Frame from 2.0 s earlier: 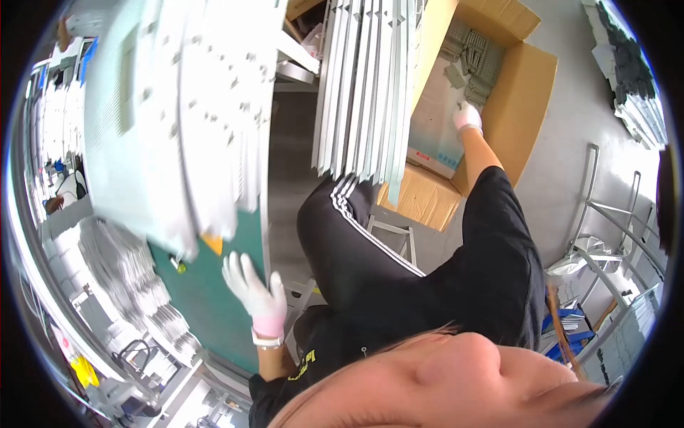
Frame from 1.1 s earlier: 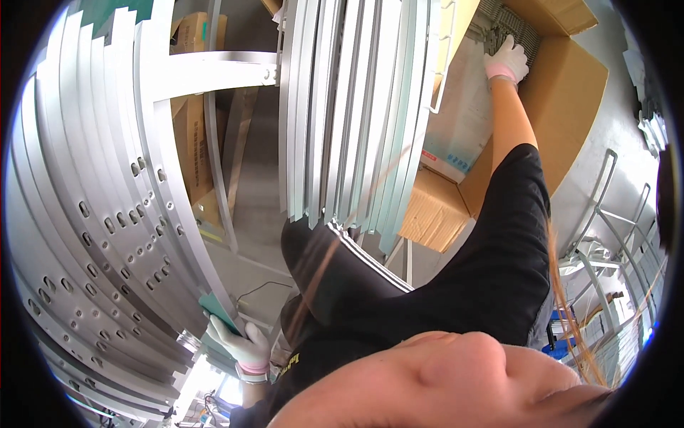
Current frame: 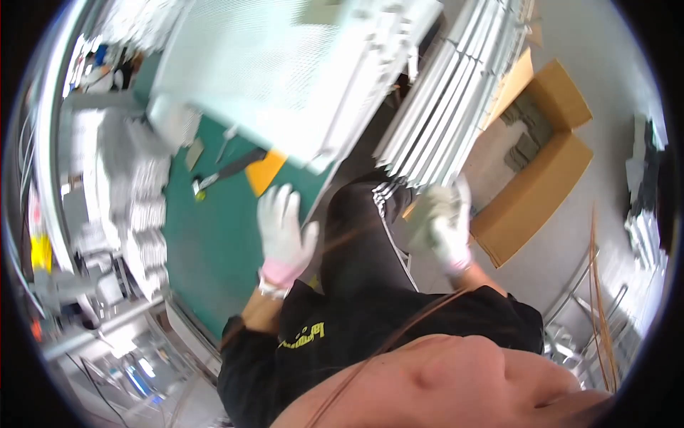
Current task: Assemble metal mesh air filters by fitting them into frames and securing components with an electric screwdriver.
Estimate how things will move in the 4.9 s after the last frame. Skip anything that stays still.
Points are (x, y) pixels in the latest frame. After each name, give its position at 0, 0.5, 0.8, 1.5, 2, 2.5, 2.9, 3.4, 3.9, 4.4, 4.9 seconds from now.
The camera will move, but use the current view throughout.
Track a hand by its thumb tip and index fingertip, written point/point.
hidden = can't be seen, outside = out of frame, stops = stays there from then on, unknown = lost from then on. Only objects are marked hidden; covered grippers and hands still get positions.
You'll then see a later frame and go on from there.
first bunch of grey plastic latches: (432, 214) (229, 193) (198, 136) (198, 128) stops
second bunch of grey plastic latches: (522, 152) (522, 152) (522, 152) (522, 152) (524, 145) (526, 137) (523, 137) (520, 142) (511, 155) (472, 217) (222, 183)
left hand: (314, 226)/(295, 196) (244, 215)/(226, 206) (202, 140)/(186, 133) (291, 232)/(263, 196) (275, 249)/(252, 217) (272, 248)/(248, 218) (280, 250)/(246, 217) (276, 250)/(245, 218) (282, 247)/(253, 214) (314, 228)/(292, 195) (198, 192)/(196, 168)
right hand: (436, 217)/(453, 176) (222, 191)/(237, 157) (224, 216)/(227, 176) (511, 182)/(517, 172) (513, 162)/(518, 150) (522, 150)/(530, 130) (517, 149)/(527, 123) (517, 155)/(520, 128) (506, 167)/(511, 149) (465, 216)/(482, 191) (212, 205)/(235, 144)

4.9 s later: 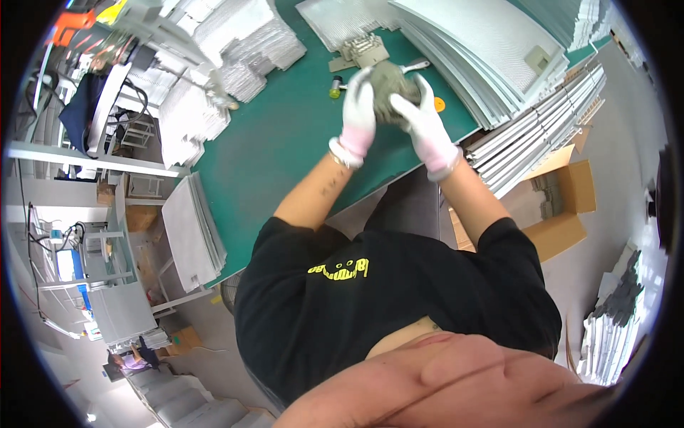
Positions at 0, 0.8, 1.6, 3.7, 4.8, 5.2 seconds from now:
second bunch of grey plastic latches: (391, 92) (373, 71) (380, 73) stops
notched fine metal mesh sheet: (187, 233) (187, 233) (190, 234) (276, 184) hidden hidden
notched metal mesh sheet: hidden hidden hidden (153, 131) (266, 190) (265, 190)
left hand: (367, 85)/(371, 70) (288, 124)/(282, 116) (222, 257)/(198, 258) (140, 147)/(144, 141) (274, 233)/(255, 225) (275, 234)/(257, 227)
right hand: (392, 97)/(411, 78) (402, 68)/(394, 46) (280, 375)/(258, 360) (311, 156)/(294, 150) (321, 187)/(317, 152) (321, 190)/(310, 161)

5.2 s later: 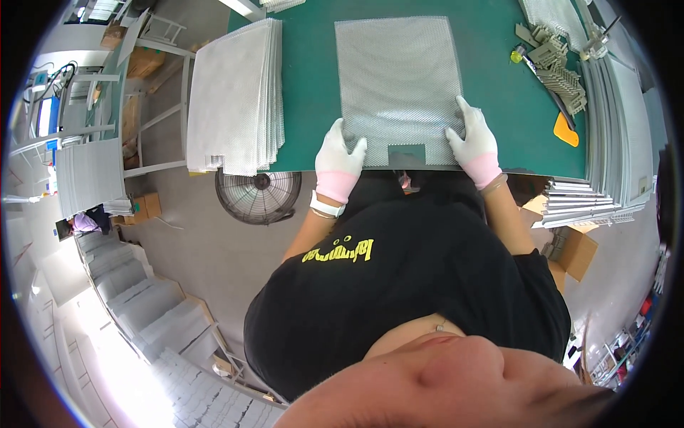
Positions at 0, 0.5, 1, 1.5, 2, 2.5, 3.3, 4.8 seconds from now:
notched metal mesh sheet: (399, 90) (399, 87) (414, 76) (419, 74) (419, 74) (419, 74) hidden hidden
notched metal mesh sheet: hidden hidden hidden hidden hidden (417, 24) (410, 75) (412, 75)
left hand: (363, 141)/(340, 120) (363, 142)/(337, 121) (372, 119)/(363, 89) outside unknown

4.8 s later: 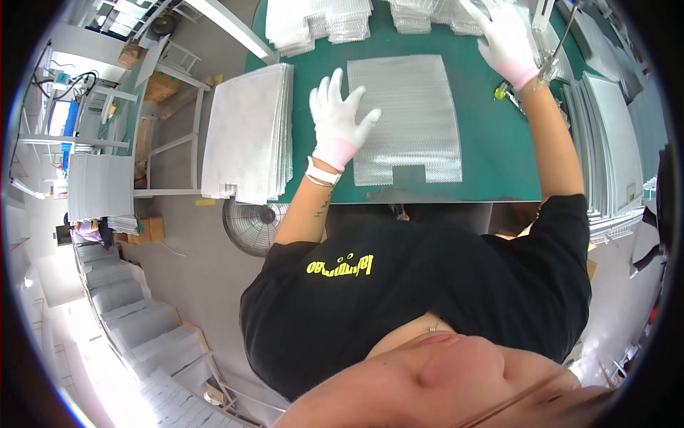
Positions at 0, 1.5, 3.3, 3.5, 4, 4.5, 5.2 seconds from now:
notched metal mesh sheet: hidden outside (331, 23) (382, 86) (352, 110) (400, 119) (405, 118)
left hand: (375, 112)/(362, 89) outside (252, 57)/(259, 40) (343, 159)/(333, 137) (341, 163)/(328, 142) (363, 165)/(351, 143) (373, 163)/(353, 143)
right hand: (481, 28)/(468, 2) (502, 92)/(513, 74) (469, 149)/(472, 124) (462, 156)/(477, 113) (459, 150)/(460, 129) (475, 147)/(484, 118) (455, 156)/(467, 126)

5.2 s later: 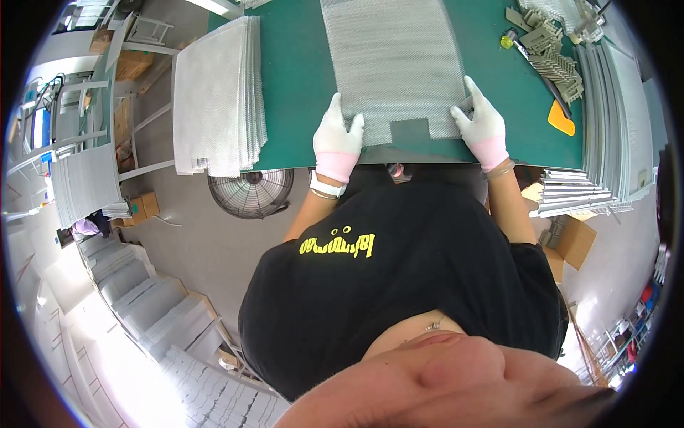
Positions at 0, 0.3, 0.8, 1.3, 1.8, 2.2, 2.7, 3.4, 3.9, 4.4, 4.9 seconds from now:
notched coarse metal mesh sheet: hidden hidden hidden hidden outside (514, 17) (384, 61) (395, 62) (397, 62) (398, 63) (405, 89)
left hand: (361, 117)/(337, 95) (360, 118)/(337, 97) (360, 119)/(336, 96) (359, 110)/(352, 79) (346, 105)/(323, 74) (447, 125)/(447, 87) (359, 111)/(327, 81) (371, 92)/(342, 63) (372, 92)/(343, 63) (363, 84)/(345, 49) (378, 120)/(368, 78)
right hand: (455, 110)/(469, 77) (454, 109)/(463, 80) (454, 107)/(463, 80) outside unknown

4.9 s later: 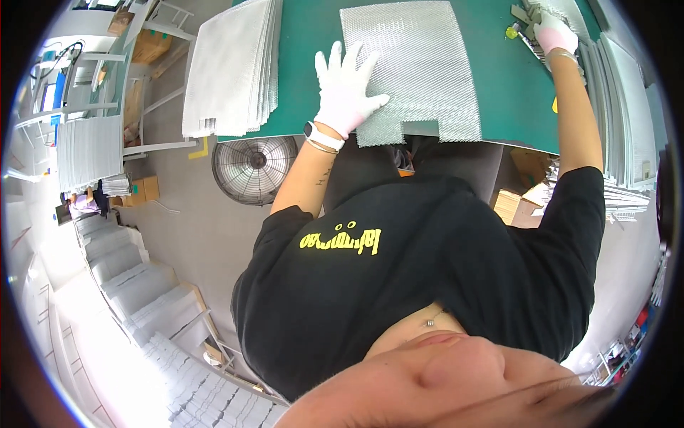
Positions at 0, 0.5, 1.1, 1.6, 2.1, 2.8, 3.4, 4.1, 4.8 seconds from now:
notched coarse metal mesh sheet: (413, 68) (407, 71) (407, 71) (411, 73) (407, 76) (410, 79) (409, 82) (413, 76) (412, 87)
single grey plastic latch: hidden hidden hidden hidden (455, 144) (397, 159) (395, 163) (470, 154) (424, 158)
left hand: (385, 97)/(377, 57) (397, 172)/(399, 152) (399, 160)/(405, 153) (386, 135)/(397, 140) (379, 142)/(389, 143) (363, 145)/(358, 149) (358, 144)/(363, 156) (346, 146)/(354, 156) (393, 142)/(404, 146)
right hand: (535, 22)/(539, 11) (530, 35)/(530, 17) (536, 33)/(535, 26) (542, 35)/(545, 30) (464, 145)/(465, 129) (399, 168)/(407, 168) (397, 171)/(408, 171) (469, 163)/(474, 138) (430, 158)/(414, 155)

